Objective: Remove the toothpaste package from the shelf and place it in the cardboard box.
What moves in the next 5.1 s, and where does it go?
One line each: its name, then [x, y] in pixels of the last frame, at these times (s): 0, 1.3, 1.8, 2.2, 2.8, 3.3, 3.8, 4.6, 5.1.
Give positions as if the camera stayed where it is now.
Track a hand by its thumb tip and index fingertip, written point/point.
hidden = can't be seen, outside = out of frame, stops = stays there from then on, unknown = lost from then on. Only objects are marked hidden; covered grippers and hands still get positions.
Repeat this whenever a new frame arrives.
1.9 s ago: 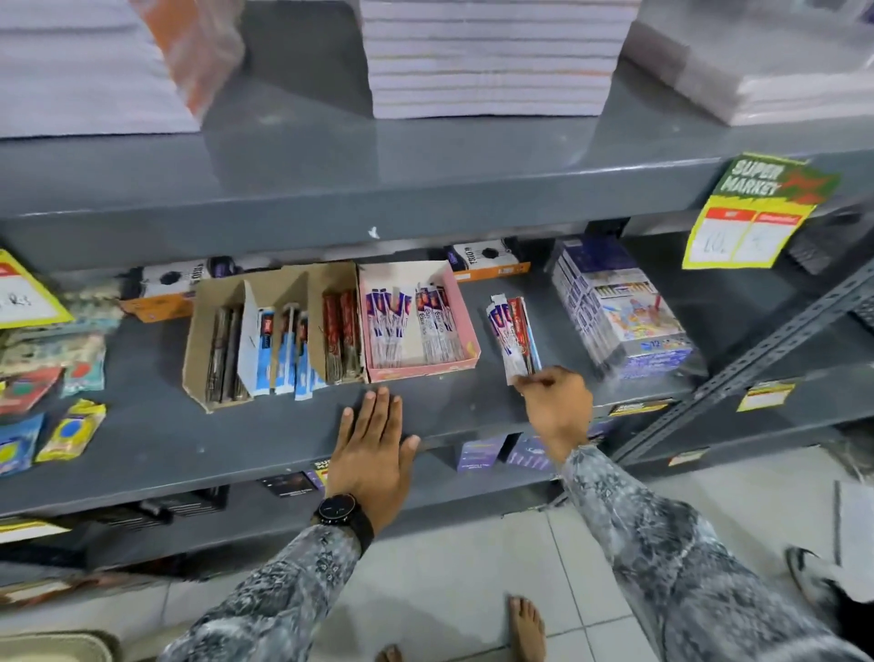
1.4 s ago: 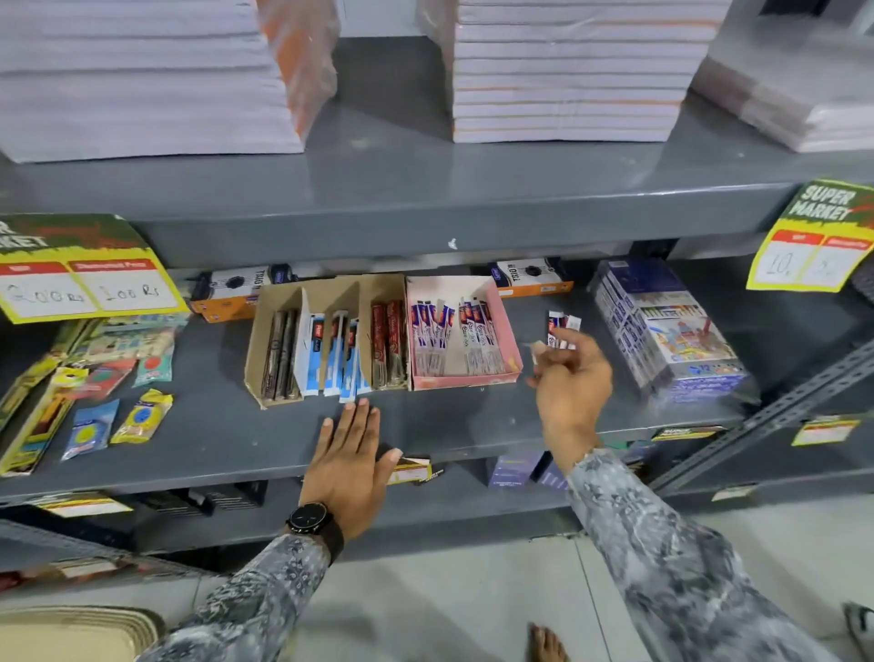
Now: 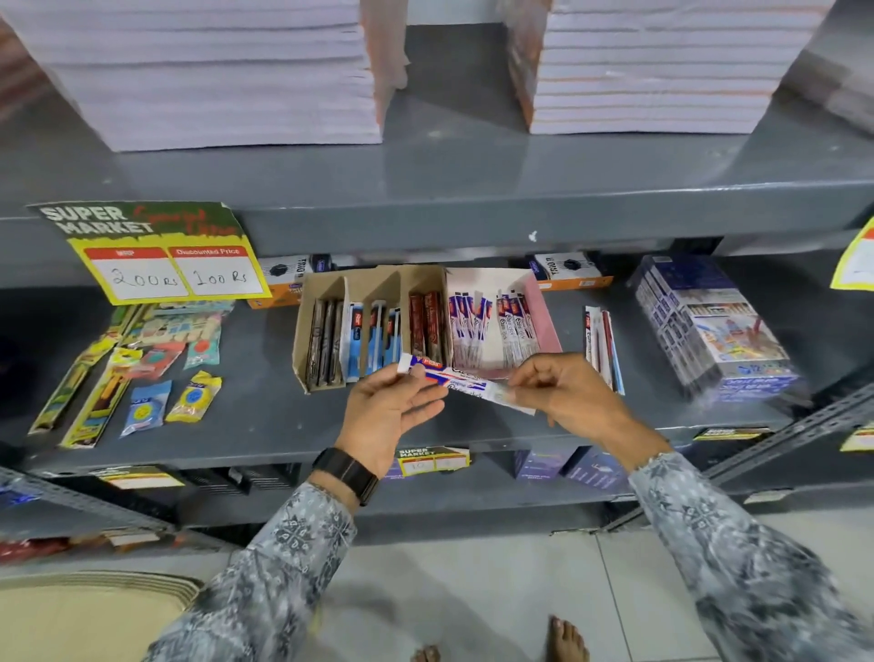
red slim packet: [606, 348] [606, 348] [636, 333] [470, 394] [459, 414] [430, 338] hidden hidden hidden
white and purple slim packet: [591, 341] [591, 341] [591, 341] [591, 341] [591, 341] [591, 341] [591, 341] [475, 353] [425, 416]
left hand: [422, 376]/[425, 376] [414, 431]/[402, 400] [414, 426]/[405, 396] [398, 379]/[421, 392] [379, 398]/[377, 379] [385, 438]/[370, 400] [386, 439]/[370, 402] [391, 395]/[410, 406] [378, 406]/[386, 407]
right hand: [506, 396]/[510, 390] [611, 378]/[633, 385] [651, 368]/[650, 369] [524, 388]/[526, 383] [495, 440]/[494, 437] [429, 394]/[435, 381] [622, 381]/[634, 385] [543, 379]/[542, 382] [473, 422]/[477, 419]

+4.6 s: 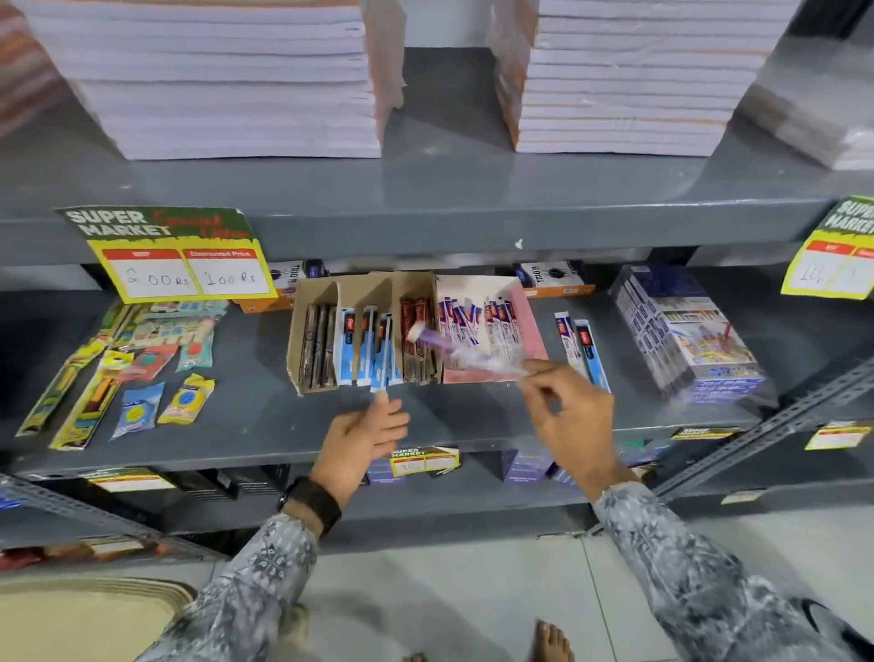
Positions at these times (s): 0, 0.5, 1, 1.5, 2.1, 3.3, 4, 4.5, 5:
white and purple slim packet: [464, 355] [417, 415] [489, 321] hidden hidden hidden hidden hidden hidden
blue slim packet: [591, 355] [591, 355] [591, 355] [591, 355] [591, 354] [408, 375] [380, 350] stops
white and purple slim packet: [569, 344] [569, 344] [569, 344] [569, 344] [569, 344] [569, 344] [569, 344] [555, 348] [418, 410]
left hand: [384, 395]/[402, 406] [372, 406]/[379, 407] [388, 442]/[371, 402] [389, 444]/[371, 404] [390, 444]/[372, 402] [340, 426]/[340, 407] [349, 438]/[342, 408] [357, 442]/[345, 405] [341, 385]/[371, 405]
right hand: [529, 379]/[528, 382] [463, 421]/[466, 418] [507, 355]/[505, 349] [525, 349]/[518, 356] [600, 389]/[612, 397] [434, 401]/[441, 399] [453, 399]/[441, 393] [581, 379]/[588, 385] [476, 402]/[468, 393]

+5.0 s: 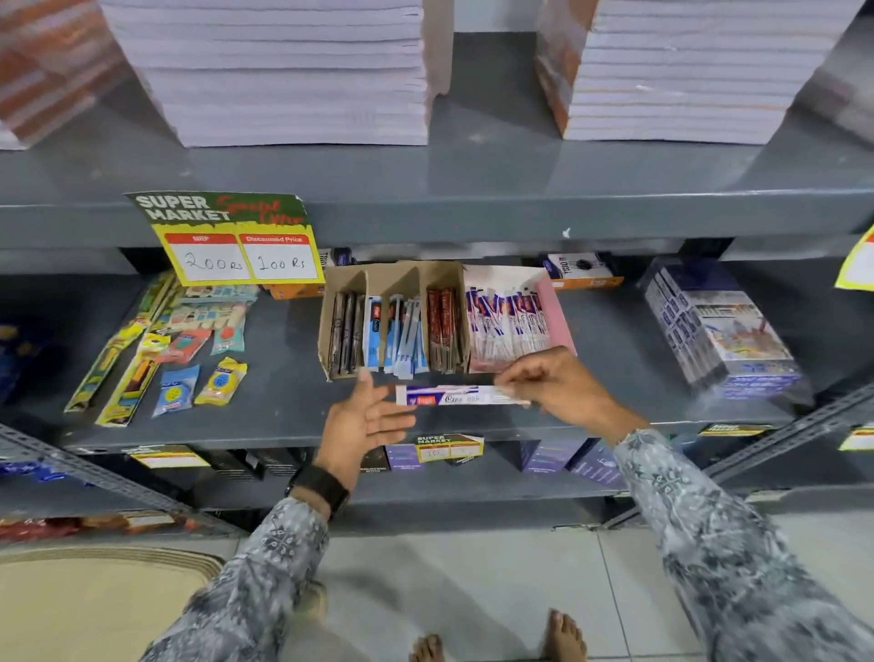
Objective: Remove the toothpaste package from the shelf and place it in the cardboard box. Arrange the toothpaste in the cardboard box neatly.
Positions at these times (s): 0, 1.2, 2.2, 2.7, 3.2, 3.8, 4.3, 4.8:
left hand: [373, 371]/[400, 392] [394, 425]/[382, 391] [396, 417]/[388, 393] [438, 354]/[429, 318] [405, 359]/[393, 316] [369, 365]/[354, 317] stops
right hand: [505, 391]/[497, 383] [513, 339]/[503, 334] [481, 347]/[478, 310] [474, 341]/[493, 308] [456, 374]/[450, 351] [397, 334]/[399, 333] [408, 340]/[415, 327] [413, 336]/[418, 325]

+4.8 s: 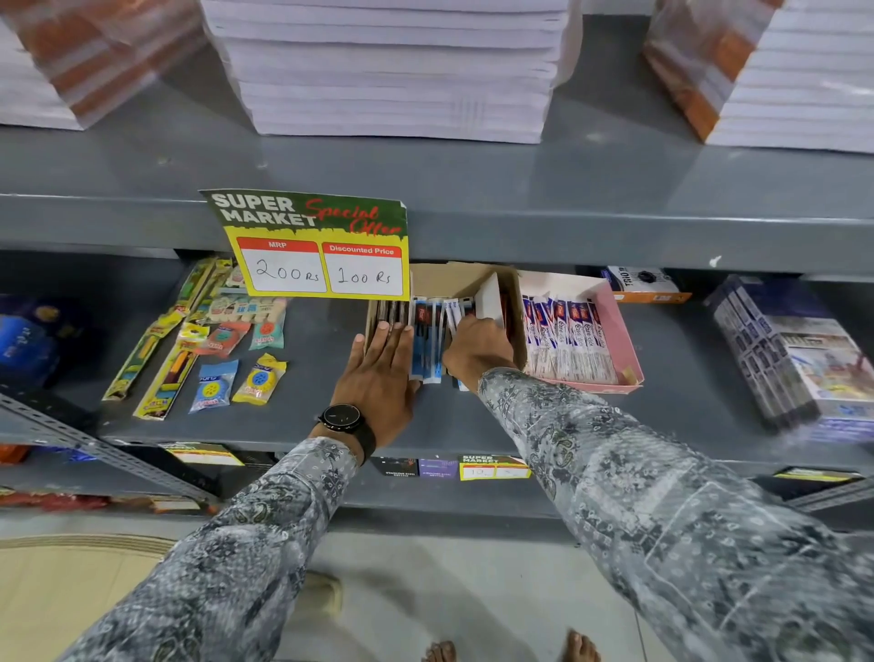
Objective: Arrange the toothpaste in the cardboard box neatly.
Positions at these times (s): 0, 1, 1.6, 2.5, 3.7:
left hand: [421, 378]/[405, 324] [419, 378]/[405, 327] [416, 375]/[407, 323] [403, 375]/[403, 323] [394, 383]/[403, 325]
right hand: [464, 346]/[469, 334] [464, 345]/[468, 334] [449, 328]/[461, 322] [458, 387]/[442, 361] [433, 373]/[432, 327]

